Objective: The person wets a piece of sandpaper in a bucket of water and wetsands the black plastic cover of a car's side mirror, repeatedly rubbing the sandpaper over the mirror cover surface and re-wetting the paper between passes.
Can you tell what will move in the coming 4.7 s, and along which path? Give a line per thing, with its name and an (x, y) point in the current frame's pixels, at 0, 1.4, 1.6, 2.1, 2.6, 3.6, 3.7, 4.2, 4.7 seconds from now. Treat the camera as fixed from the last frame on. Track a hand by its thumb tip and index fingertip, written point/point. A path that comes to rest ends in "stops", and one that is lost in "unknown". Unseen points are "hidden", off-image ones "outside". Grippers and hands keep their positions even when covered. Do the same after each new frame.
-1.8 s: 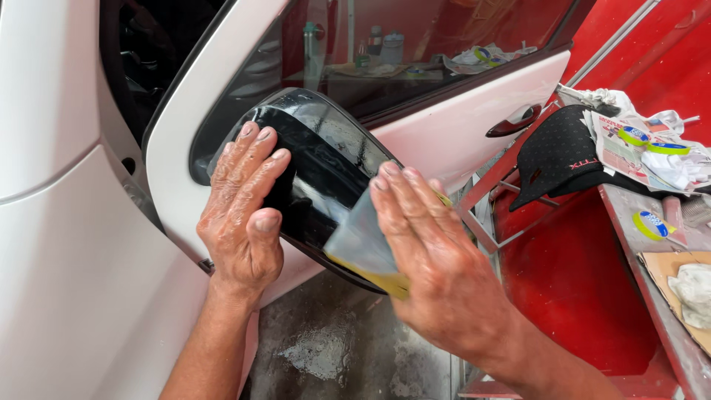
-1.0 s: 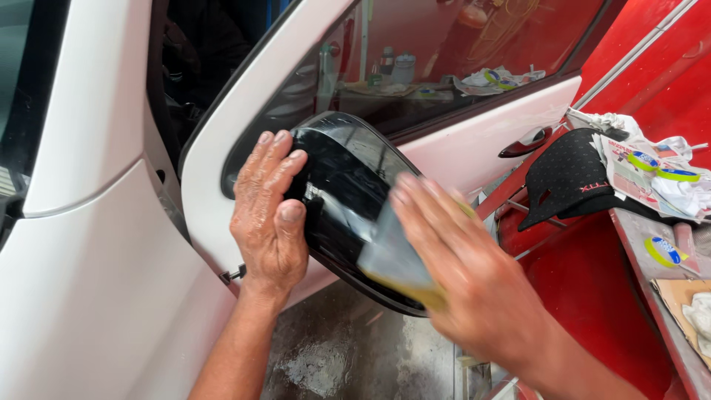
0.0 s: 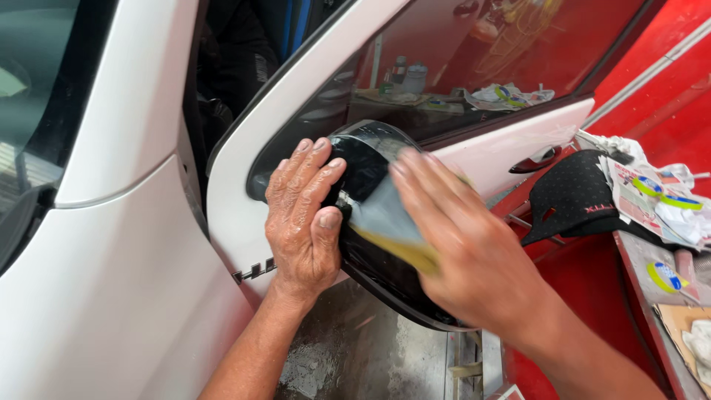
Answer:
folded grey and yellow sandpaper: (398, 220) (437, 260) (403, 230) (546, 318) (453, 315) (528, 372) (521, 382) (450, 355) (450, 343)
left hand: (330, 204)/(338, 161) (335, 212)/(344, 169) (337, 212)/(344, 169) (443, 236)/(441, 183) (397, 251)/(408, 214) (471, 304)/(472, 243) (470, 316)/(482, 260) (401, 304)/(407, 265) (378, 307)/(379, 267)
right hand: (436, 260)/(406, 173) (450, 277)/(416, 190) (445, 266)/(415, 191) (519, 330)/(542, 271) (466, 356)/(471, 278) (509, 379)/(531, 337) (504, 372)/(523, 336) (456, 355)/(472, 316) (465, 364)/(476, 300)

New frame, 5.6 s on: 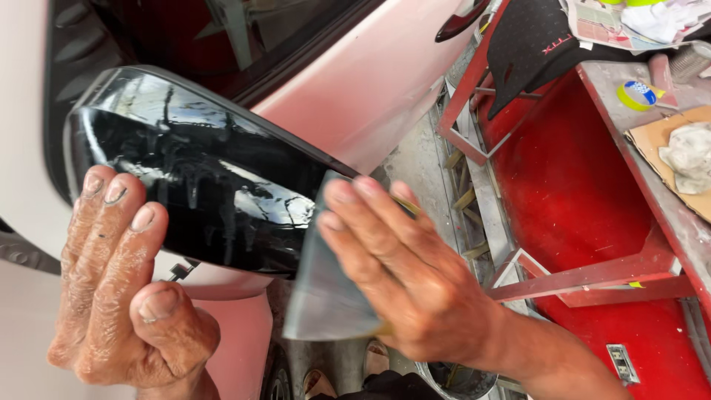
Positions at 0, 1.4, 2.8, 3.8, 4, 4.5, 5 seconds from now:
folded grey and yellow sandpaper: (333, 272) (325, 222) (207, 91) (250, 94) (262, 122) (378, 3) (350, 151)
left hand: (136, 278)/(150, 206) (256, 332)/(259, 276) (264, 263)/(262, 216) (275, 265)/(274, 218) (274, 266)/(273, 220) (230, 173)/(181, 109) (172, 134)/(134, 80)
right hand: (363, 272)/(330, 207) (371, 236)/(274, 160) (247, 112)/(142, 66) (300, 117)/(201, 68) (270, 141)/(169, 72) (360, 60)/(300, 5) (395, 176)/(324, 121)

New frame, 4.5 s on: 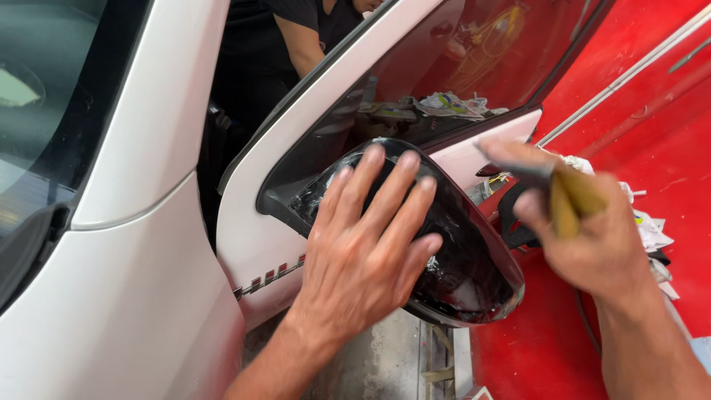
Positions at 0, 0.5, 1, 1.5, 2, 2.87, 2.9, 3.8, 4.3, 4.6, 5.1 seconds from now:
folded grey and yellow sandpaper: (553, 189) (466, 253) (436, 184) (448, 153) (430, 148) (386, 203) (392, 201) (363, 230) (397, 228) (369, 238) (406, 274)
left hand: (426, 241)/(420, 192) (370, 194)/(371, 155) (358, 198)/(347, 163) (374, 238)/(364, 198) (369, 224)/(358, 190) (323, 259)/(314, 232) (324, 262)/(315, 235) (318, 278)/(308, 255) (318, 274)/(309, 254) (314, 272)/(307, 251) (304, 273)/(298, 253)
right hand: (519, 207)/(503, 167) (486, 282)/(465, 227) (446, 202)/(416, 153) (433, 168)/(397, 137) (429, 170)/(396, 143) (445, 210)/(362, 181) (442, 210)/(361, 178) (415, 227)/(333, 196) (444, 238)/(365, 203) (416, 247)/(333, 211) (424, 284)/(363, 216)

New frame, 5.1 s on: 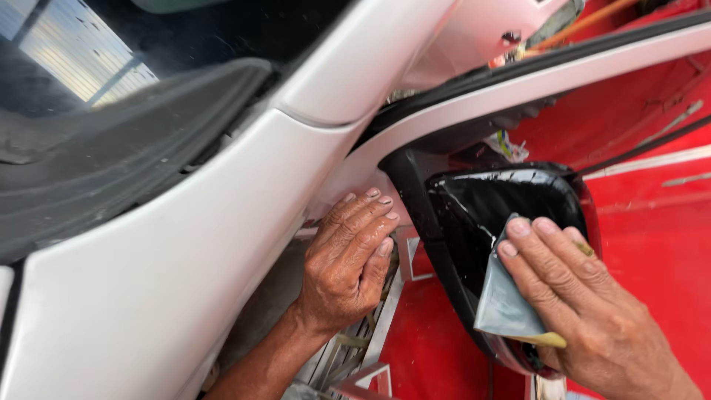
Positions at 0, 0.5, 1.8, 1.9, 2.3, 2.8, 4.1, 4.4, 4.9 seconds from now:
folded grey and yellow sandpaper: (513, 294) (479, 244) (506, 236) (460, 220) (466, 236) (515, 302) (518, 288) (525, 270) (494, 215)
left hand: (385, 240)/(394, 219) (383, 245)/(392, 227) (401, 257)/(409, 238) (401, 257)/(408, 236) (399, 258)/(409, 234) (452, 234)/(452, 189) (443, 289)/(456, 260) (429, 278)/(444, 251) (418, 240)/(433, 213)
right hand: (512, 306)/(502, 222) (527, 294)/(504, 211) (531, 251)/(486, 181) (523, 258)/(471, 185) (504, 253)/(444, 181) (539, 318)/(531, 263) (527, 310)/(537, 233) (524, 286)/(535, 215) (513, 237)/(514, 171)

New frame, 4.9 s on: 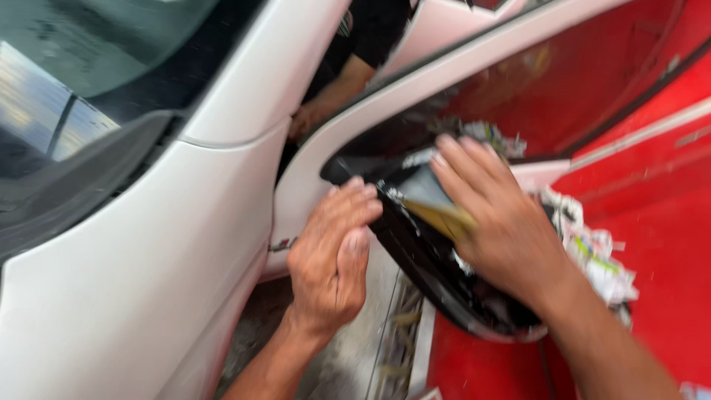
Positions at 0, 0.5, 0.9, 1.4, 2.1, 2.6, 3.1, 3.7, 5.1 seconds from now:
folded grey and yellow sandpaper: (435, 200) (611, 302) (519, 352) (481, 332) (400, 252) (433, 270) (414, 238) (439, 241) (409, 221)
left hand: (361, 232)/(374, 208) (480, 247)/(475, 180) outside/(492, 358) (388, 337)/(395, 321) (361, 284)/(374, 277) (348, 279)/(364, 272) (345, 259)/(362, 255) (328, 250)/(346, 247) (330, 248)/(344, 244)
right hand: (462, 217)/(437, 157) (574, 295)/(575, 255) (515, 356)/(526, 311) (497, 325)/(466, 267) (448, 281)/(426, 228) (456, 273)/(421, 218) (439, 242)/(407, 194) (468, 250)/(415, 191) (458, 237)/(406, 185)

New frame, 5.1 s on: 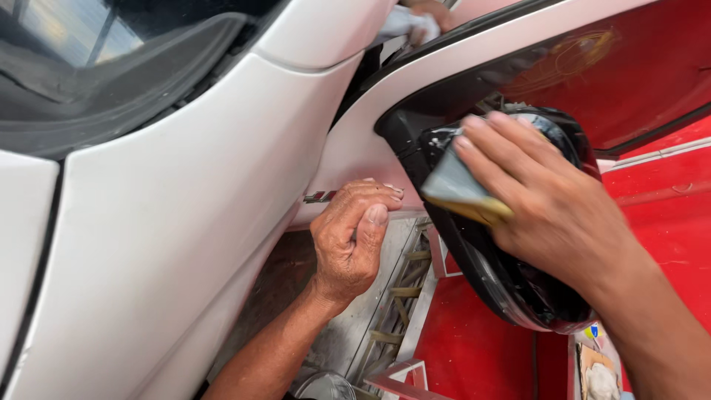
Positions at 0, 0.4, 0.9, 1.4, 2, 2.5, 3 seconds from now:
folded grey and yellow sandpaper: (461, 187) (482, 196) (471, 174) (481, 168) (528, 306) (496, 350) (491, 355)
left hand: (378, 200)/(390, 198) (381, 206)/(393, 205) (380, 202)/(392, 201) (389, 208)/(398, 209) (392, 185)/(404, 180) (519, 199)/(532, 153) (544, 259)/(581, 237)
right hand: (509, 211)/(468, 147) (510, 217)/(466, 148) (514, 197)/(475, 129) (515, 197)/(487, 141) (533, 300)/(556, 237) (492, 368)/(531, 314) (483, 361)/(536, 328)

